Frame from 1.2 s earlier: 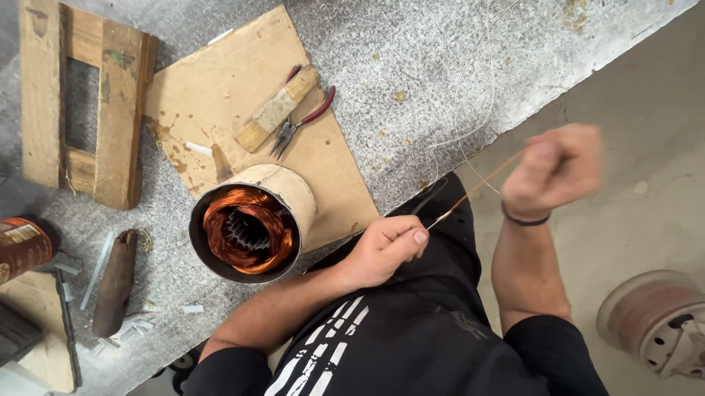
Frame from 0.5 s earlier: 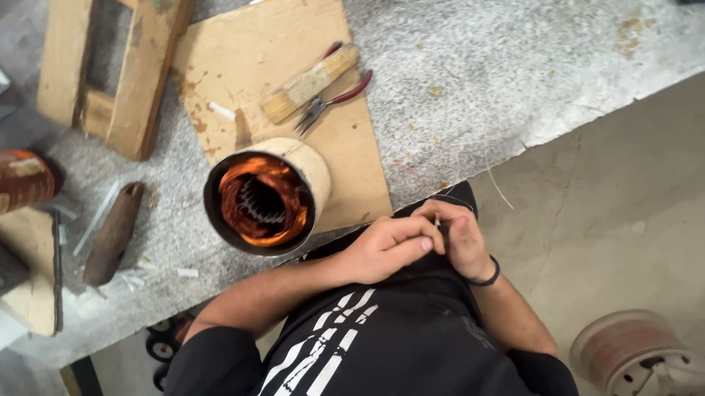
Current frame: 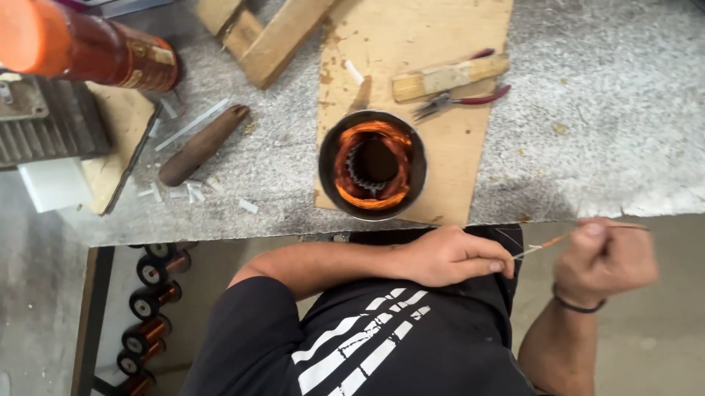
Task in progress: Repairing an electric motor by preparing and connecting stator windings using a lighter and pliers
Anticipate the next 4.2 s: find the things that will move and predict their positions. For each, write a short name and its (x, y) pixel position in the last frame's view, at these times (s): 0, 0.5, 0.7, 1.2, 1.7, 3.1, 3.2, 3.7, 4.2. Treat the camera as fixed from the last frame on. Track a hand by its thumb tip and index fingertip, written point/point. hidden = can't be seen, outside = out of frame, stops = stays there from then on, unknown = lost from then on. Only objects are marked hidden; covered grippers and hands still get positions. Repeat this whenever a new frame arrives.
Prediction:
copper wire needle with white thread: (564, 236) (519, 254) (517, 269) (503, 251) (426, 257) (418, 55) (417, 41) stops
left hand: (502, 266)/(511, 274) (499, 263)/(517, 263) (500, 288)/(516, 289) (445, 268)/(462, 256) (373, 268)/(389, 264) (389, 124)/(396, 118) (387, 126)/(398, 116) (385, 132)/(384, 128) (384, 131)/(387, 138)
right hand: (601, 225)/(583, 225) (550, 258)/(578, 236) (500, 279)/(511, 244) (553, 275)/(549, 257) (513, 291)/(501, 274) (544, 36)/(562, 37) (555, 61)/(563, 32) (388, 229)/(400, 190) (374, 219)/(389, 184)

